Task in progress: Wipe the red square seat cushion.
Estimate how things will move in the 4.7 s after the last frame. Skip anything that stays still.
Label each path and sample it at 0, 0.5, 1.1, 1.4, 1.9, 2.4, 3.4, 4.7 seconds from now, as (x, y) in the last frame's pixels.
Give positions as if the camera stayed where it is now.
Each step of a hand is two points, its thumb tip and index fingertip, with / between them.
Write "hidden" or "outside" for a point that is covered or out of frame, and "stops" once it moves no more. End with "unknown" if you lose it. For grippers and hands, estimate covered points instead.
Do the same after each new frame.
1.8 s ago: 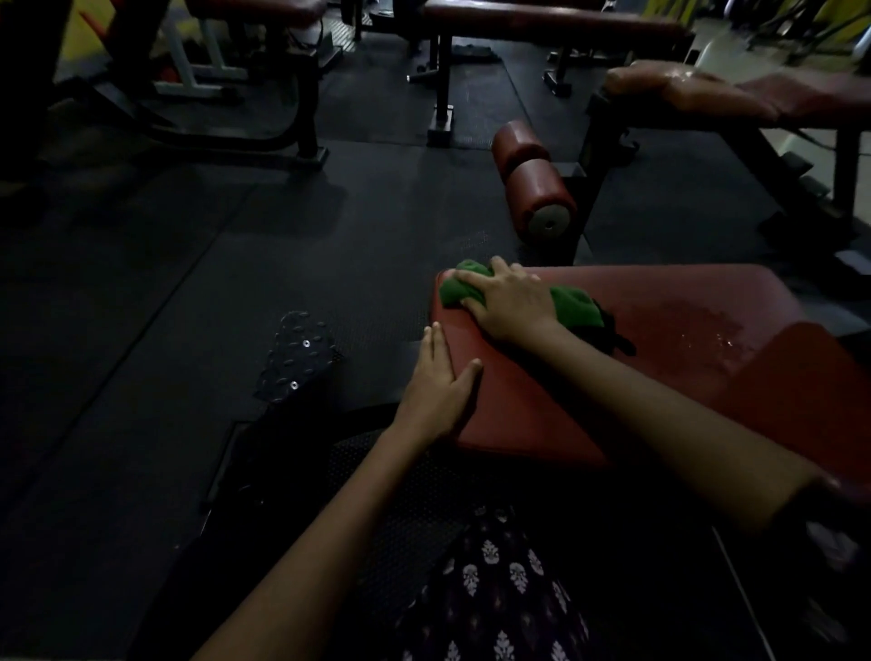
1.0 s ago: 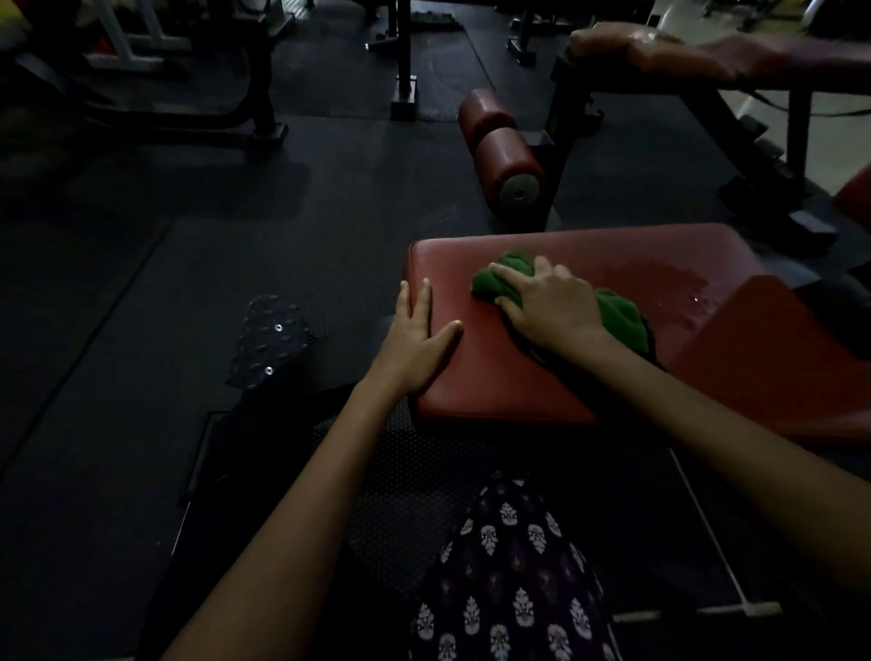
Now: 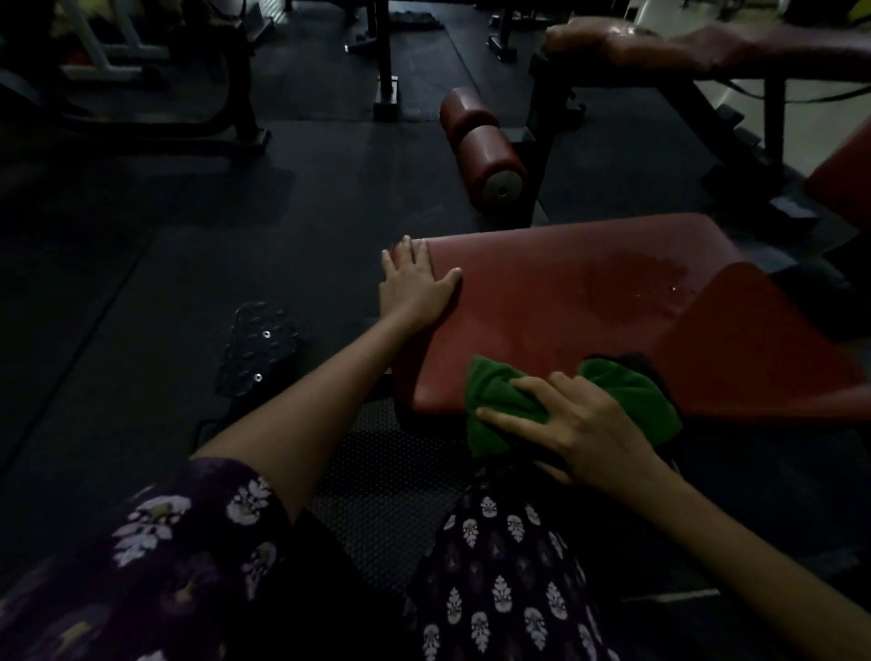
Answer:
green cleaning cloth: (572, 403) (595, 376) (618, 339) (601, 319) (600, 286) (622, 259) (713, 362) (741, 296)
left hand: (458, 268)/(417, 239) (455, 264)/(417, 237) (502, 283)/(463, 251) (507, 283)/(469, 251) (508, 283)/(472, 247) (508, 281)/(472, 246) (507, 286)/(488, 257) (597, 278)/(566, 241)
right hand: (513, 449)/(476, 398) (525, 365)/(514, 334) (556, 289)/(560, 265) (536, 292)/(541, 255) (555, 255)/(548, 228) (578, 230)/(580, 210) (652, 320)/(658, 286) (688, 257)/(698, 233)

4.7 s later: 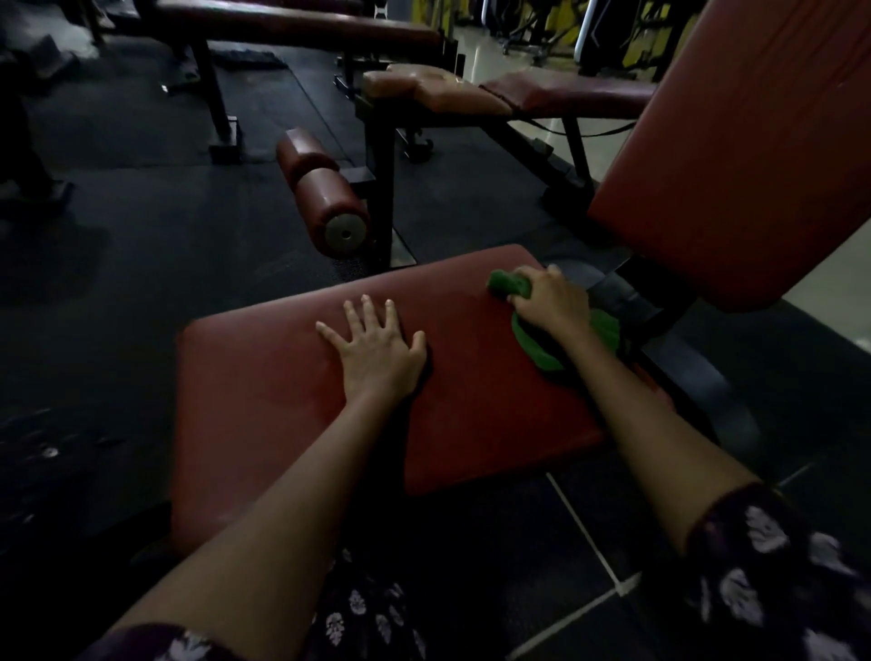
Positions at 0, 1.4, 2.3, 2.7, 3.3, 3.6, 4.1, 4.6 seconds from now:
green cleaning cloth: (554, 320) (497, 280) (562, 440) (617, 371) (524, 324) (530, 316) (470, 308) (452, 320)
left hand: (418, 328)/(385, 292) (414, 323)/(386, 291) (415, 329)/(385, 298) (416, 328)/(385, 295) (417, 328)/(387, 296) (370, 358)/(342, 316) (336, 374)/(309, 327) (334, 372)/(306, 326)
right hand: (503, 291)/(509, 266) (473, 260)/(474, 237) (522, 399)/(527, 357) (579, 334)/(588, 322) (473, 307)/(472, 280) (486, 288)/(488, 265) (422, 289)/(421, 263) (396, 298)/(391, 272)

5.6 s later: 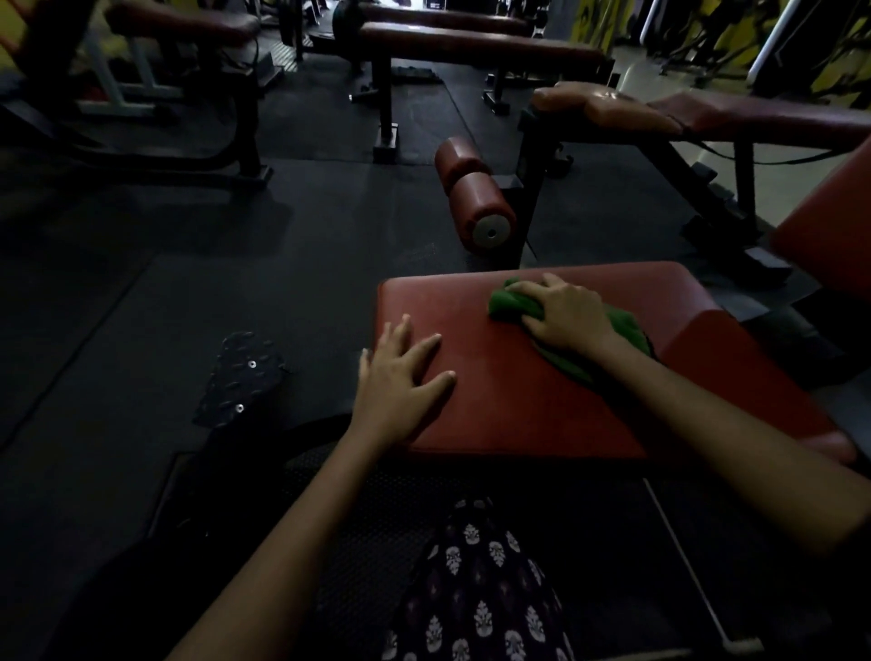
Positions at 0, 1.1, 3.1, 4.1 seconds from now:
green cleaning cloth: (572, 328) (495, 306) (623, 454) (822, 490)
left hand: (449, 365)/(422, 323) (421, 349)/(389, 322) (438, 339)/(396, 307) (630, 392)/(616, 345)
right hand: (525, 305)/(519, 277) (444, 288)/(435, 264) (577, 457)/(540, 446) (814, 476)/(848, 491)

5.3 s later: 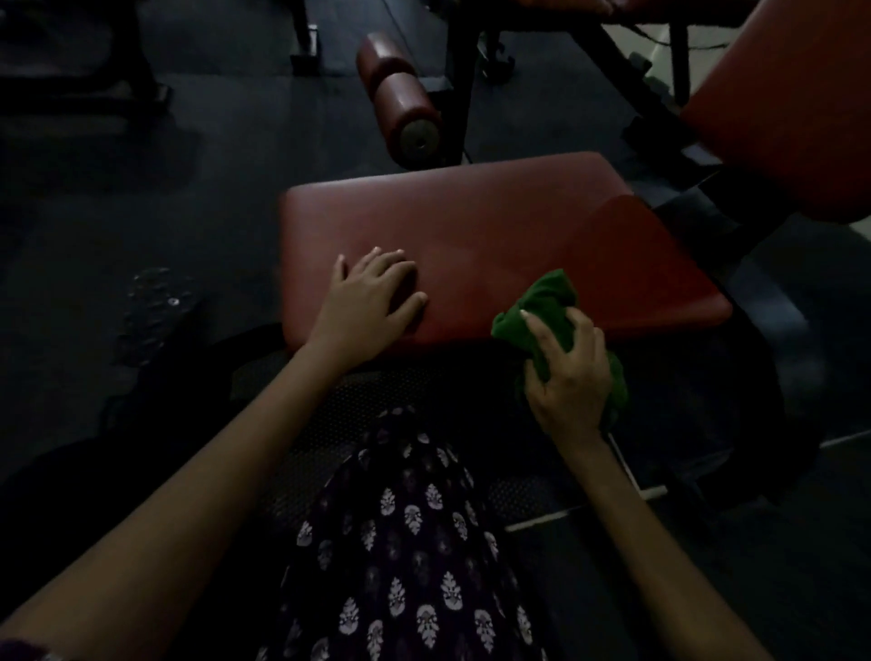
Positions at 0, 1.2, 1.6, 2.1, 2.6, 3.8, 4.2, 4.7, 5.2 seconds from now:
green cleaning cloth: (557, 341) (416, 270) (330, 244) (321, 221) (312, 199) (420, 194) (415, 188) (398, 176) (461, 169)
left hand: (425, 291)/(414, 258) (332, 326)/(273, 303) (319, 304)/(269, 293) (322, 312)/(276, 296) (332, 304)/(279, 289) (322, 206)/(282, 191) (320, 192)/(283, 196) (323, 177)/(296, 182) (340, 181)/(312, 188)
right hand: (539, 350)/(532, 307) (358, 255)/(348, 227) (272, 268)/(262, 242) unknown

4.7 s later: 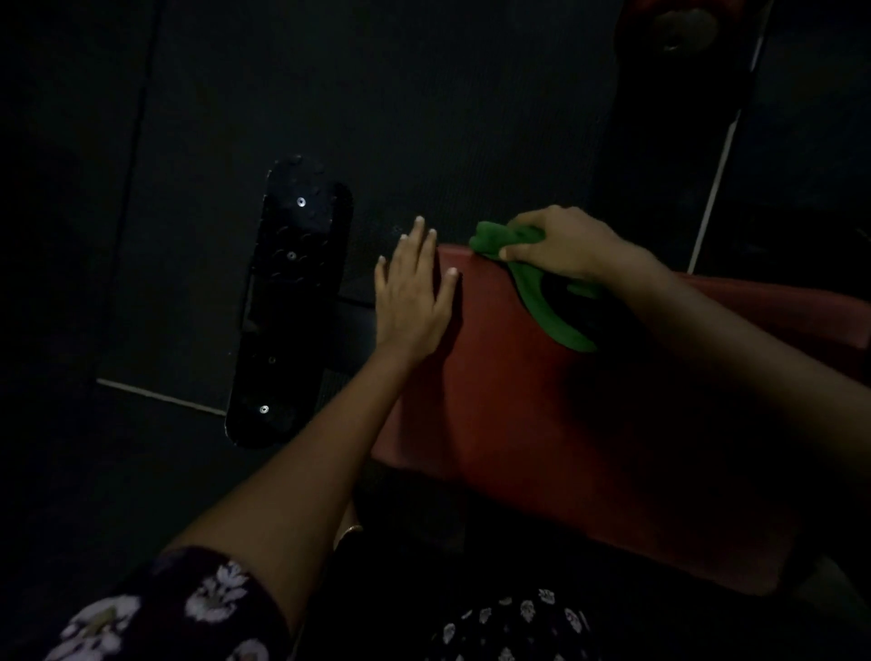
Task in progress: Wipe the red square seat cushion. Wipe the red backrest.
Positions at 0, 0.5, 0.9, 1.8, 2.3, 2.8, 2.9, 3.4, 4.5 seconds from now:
green cleaning cloth: (544, 279) (640, 277) (693, 286) (809, 330) (842, 340) (837, 331) (834, 343) outside hidden
left hand: (451, 268)/(427, 229) (473, 263)/(444, 233) (537, 269)/(506, 237) (656, 321)/(621, 248) (726, 343)/(711, 261) (723, 347)/(737, 263) (722, 345)/(737, 263) outside unknown
right hand: (495, 246)/(502, 230) (583, 254)/(602, 243) (644, 253)/(657, 250) (762, 273)/(778, 261) (822, 275)/(840, 266) (860, 293)/outside (850, 310)/(870, 300) outside unknown

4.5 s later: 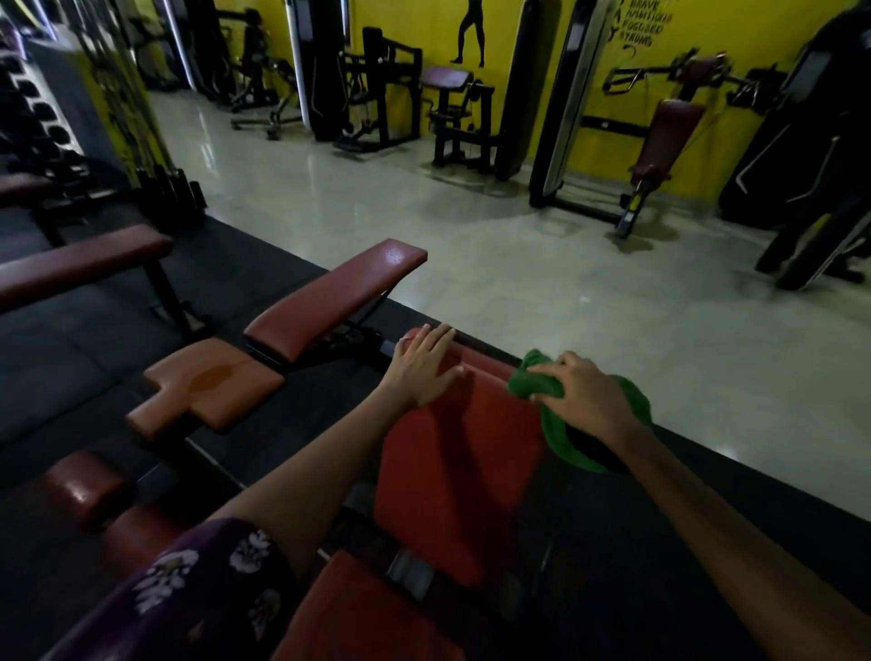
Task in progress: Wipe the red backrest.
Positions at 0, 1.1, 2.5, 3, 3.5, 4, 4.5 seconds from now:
green cleaning cloth: (580, 412) (547, 423) (521, 401) (490, 404) (494, 403) (476, 397) (445, 420)
left hand: (459, 367)/(450, 326) (441, 370)/(452, 341) (434, 371)/(448, 352) (442, 359)/(466, 334) (446, 360)/(473, 337) (441, 365)/(477, 347) (442, 351)/(477, 349)
right hand: (530, 394)/(528, 362) (516, 390)/(514, 364) (499, 385)/(504, 361) (489, 372)/(511, 362) (498, 373)/(521, 370) (480, 387)/(497, 367) (462, 401)/(492, 412)

